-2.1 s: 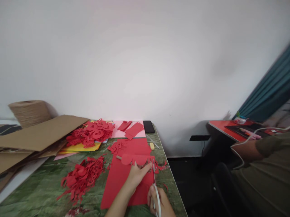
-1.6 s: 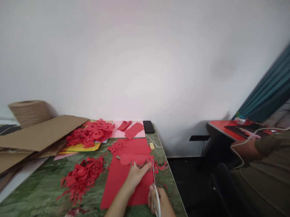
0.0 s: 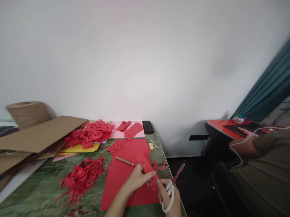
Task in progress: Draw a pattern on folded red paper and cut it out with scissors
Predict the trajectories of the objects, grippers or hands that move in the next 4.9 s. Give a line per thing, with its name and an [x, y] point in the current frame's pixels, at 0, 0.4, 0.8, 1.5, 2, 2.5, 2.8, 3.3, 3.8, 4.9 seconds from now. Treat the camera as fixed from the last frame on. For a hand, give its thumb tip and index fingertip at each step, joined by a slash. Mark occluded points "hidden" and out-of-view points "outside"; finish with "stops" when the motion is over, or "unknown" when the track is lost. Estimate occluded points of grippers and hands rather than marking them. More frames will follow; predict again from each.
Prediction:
white-handled scissors: [173, 183] [175, 185] [176, 186] [157, 186] [155, 187] [154, 187] [154, 187] [154, 187] [155, 187] [180, 187]
folded red paper cutout: [148, 168] [154, 163] [158, 163] [146, 154] [146, 154] [145, 154] [145, 154] [145, 154] [145, 154] [159, 166]
left hand: [157, 172]/[153, 178] [156, 168]/[154, 174] [160, 179]/[158, 176] [148, 160]/[146, 157] [147, 160]/[146, 158] [148, 161]/[146, 160] [147, 161]/[145, 160] [147, 161]/[145, 159] [146, 159]/[144, 158] [156, 168]/[156, 176]
right hand: [157, 180]/[156, 187] [158, 180]/[156, 189] [160, 179]/[157, 182] [155, 185]/[146, 202] [152, 187]/[145, 206] [151, 186]/[146, 205] [151, 186]/[147, 206] [151, 186]/[148, 205] [152, 187]/[147, 207] [161, 178]/[159, 181]

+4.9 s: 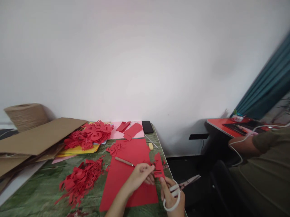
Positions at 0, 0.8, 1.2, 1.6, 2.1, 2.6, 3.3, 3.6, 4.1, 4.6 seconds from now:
white-handled scissors: [179, 187] [170, 183] [169, 183] [154, 187] stops
folded red paper cutout: [158, 166] [148, 173] [150, 155] [147, 153] [147, 154] stops
left hand: [155, 168]/[155, 176] [149, 161]/[144, 166] [148, 161]/[146, 162] [146, 159]/[144, 161] [147, 160]/[145, 164] [148, 161]/[143, 166] [148, 161]/[143, 165] [148, 161]/[142, 167] [149, 161]/[143, 167] [149, 162]/[146, 164]
right hand: [161, 178]/[159, 181] [154, 180]/[151, 182] [158, 180]/[151, 190] [150, 188]/[148, 204] [150, 187]/[147, 204] [150, 187]/[149, 207] [151, 186]/[149, 207] stops

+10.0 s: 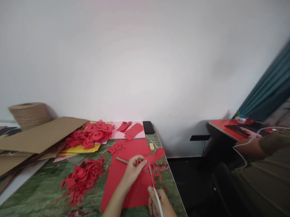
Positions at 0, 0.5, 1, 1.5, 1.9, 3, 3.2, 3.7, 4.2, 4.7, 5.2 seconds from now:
folded red paper cutout: [153, 159] [153, 159] [153, 161] [151, 165] [147, 163] [146, 163] [146, 163] [147, 163] [146, 163] [147, 164] [147, 165]
left hand: [148, 160]/[146, 163] [147, 160]/[146, 161] [149, 164]/[147, 168] [147, 161]/[148, 169] [149, 163]/[146, 170] [149, 163]/[148, 172] stops
right hand: [150, 187]/[151, 211] [149, 188]/[149, 206] [150, 188]/[149, 205] [150, 188]/[150, 202] [152, 187]/[150, 203] stops

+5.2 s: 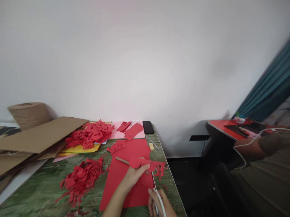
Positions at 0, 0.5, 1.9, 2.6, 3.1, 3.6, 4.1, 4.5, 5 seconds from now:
folded red paper cutout: [147, 165] [147, 164] [144, 163] [146, 163] [146, 163] [151, 172] [153, 168] [155, 165] [152, 167]
left hand: [149, 164]/[149, 171] [150, 163]/[149, 171] [146, 158]/[143, 164] [147, 160]/[143, 165] [147, 159]/[144, 165] [149, 161]/[142, 169] [148, 160]/[148, 167] [152, 168]/[150, 172] [150, 164]/[148, 167]

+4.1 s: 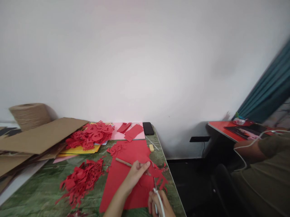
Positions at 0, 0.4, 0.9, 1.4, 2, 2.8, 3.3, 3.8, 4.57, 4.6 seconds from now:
folded red paper cutout: [153, 169] [155, 167] [152, 169] [151, 168] [153, 169] [151, 168] [150, 167] [151, 168] [149, 163] [149, 163]
left hand: [148, 162]/[148, 168] [152, 169]/[150, 173] [150, 165]/[148, 169] [152, 165]/[149, 170] [153, 167]/[148, 171] [151, 165]/[147, 170] [150, 165]/[146, 170] [150, 165]/[147, 170] [147, 160]/[145, 165] [147, 159]/[145, 164]

